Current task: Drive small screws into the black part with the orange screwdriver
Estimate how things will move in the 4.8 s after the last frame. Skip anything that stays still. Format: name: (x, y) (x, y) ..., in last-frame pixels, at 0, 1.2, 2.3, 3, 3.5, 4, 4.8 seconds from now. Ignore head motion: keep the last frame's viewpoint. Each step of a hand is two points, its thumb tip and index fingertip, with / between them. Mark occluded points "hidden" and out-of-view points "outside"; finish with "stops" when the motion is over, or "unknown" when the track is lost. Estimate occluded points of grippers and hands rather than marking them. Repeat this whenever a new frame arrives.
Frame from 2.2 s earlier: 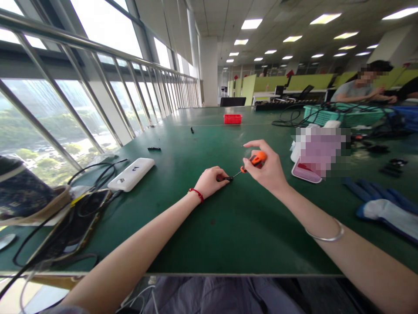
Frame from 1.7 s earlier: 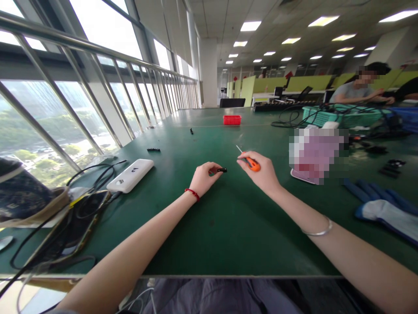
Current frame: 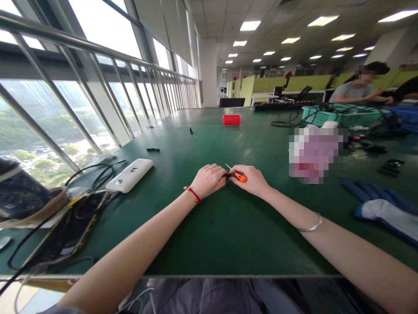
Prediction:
orange and black screwdriver: (237, 174) (236, 177) (245, 165) (254, 165) (247, 158) (251, 164) (246, 160)
right hand: (231, 179)/(231, 177) (232, 181)/(229, 179) (238, 167)/(239, 165) (249, 156)/(258, 167) (244, 161)/(250, 149) (242, 162)/(246, 152) (242, 165)/(246, 149)

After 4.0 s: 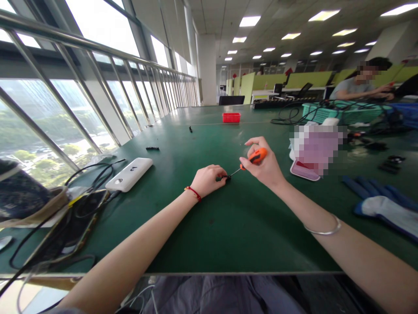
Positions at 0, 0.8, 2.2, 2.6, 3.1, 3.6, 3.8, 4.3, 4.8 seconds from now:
orange and black screwdriver: (250, 161) (245, 158) (239, 149) (244, 159) (236, 170) (245, 165) stops
small black plastic part: (224, 178) (223, 177) (223, 176) (223, 174) (222, 173) (223, 178) (201, 162) (161, 166) (161, 166)
left hand: (224, 179)/(225, 179) (224, 179)/(225, 178) (225, 178)/(226, 177) (224, 175)/(225, 175) (225, 175)/(225, 175) (225, 180)/(226, 181) (202, 166)/(202, 166) (163, 161)/(159, 161) (161, 163)/(157, 164)
right hand: (241, 160)/(246, 150) (242, 162)/(246, 147) (233, 152)/(237, 150) (240, 163)/(237, 162) (230, 176)/(229, 174) (240, 169)/(239, 169) (239, 171)/(238, 170) stops

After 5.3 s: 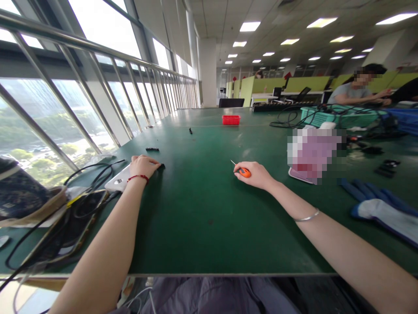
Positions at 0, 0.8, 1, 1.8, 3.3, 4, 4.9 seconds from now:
orange and black screwdriver: (242, 171) (243, 165) (245, 160) (249, 160) (249, 163) (238, 150) (239, 153)
small black plastic part: (161, 167) (179, 163) (218, 174) (223, 178) stops
left hand: (160, 165)/(157, 164) (181, 166)/(181, 164) (216, 175)/(220, 171) (225, 180)/(227, 180) (225, 181)/(228, 180) (226, 181)/(228, 180) (223, 181)/(223, 180)
right hand: (238, 175)/(235, 174) (235, 167)/(235, 167) (240, 161)/(242, 158) (245, 151)/(251, 158) (243, 154)/(247, 152) (235, 146)/(236, 142) (230, 141)/(236, 149)

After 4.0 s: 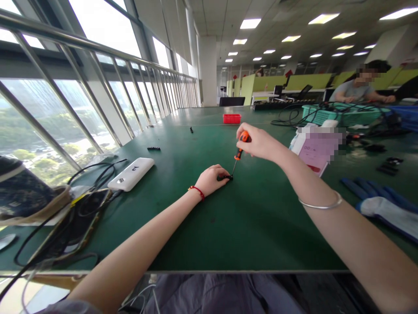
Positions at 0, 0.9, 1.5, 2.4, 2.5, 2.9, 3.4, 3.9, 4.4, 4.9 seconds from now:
orange and black screwdriver: (240, 149) (240, 152) (240, 152) (240, 151) (240, 150) (237, 148) (233, 152) stops
right hand: (236, 145)/(237, 141) (232, 139)/(237, 148) (236, 144)/(240, 146) (236, 146)/(236, 144) (235, 146)/(237, 145) (234, 140)/(237, 143) (230, 143)/(233, 147) (228, 141)/(231, 145) (226, 146)/(227, 143) (224, 145)/(229, 148)

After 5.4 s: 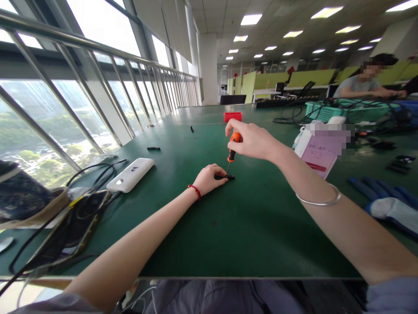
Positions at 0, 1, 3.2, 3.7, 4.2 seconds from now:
orange and black screwdriver: (233, 153) (232, 152) hidden hidden (292, 107)

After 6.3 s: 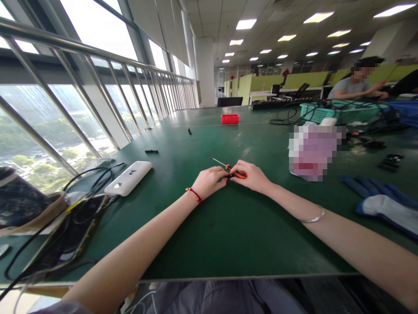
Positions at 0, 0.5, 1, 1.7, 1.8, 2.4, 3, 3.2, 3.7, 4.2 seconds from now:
orange and black screwdriver: (232, 170) (230, 173) (231, 172) (231, 170) (234, 166) (253, 161) (249, 161) stops
right hand: (231, 178)/(231, 176) (231, 181)/(230, 179) (231, 181)/(231, 178) (231, 181)/(230, 176) (233, 179)/(230, 171) (251, 150)/(252, 161) (246, 152)/(249, 163) stops

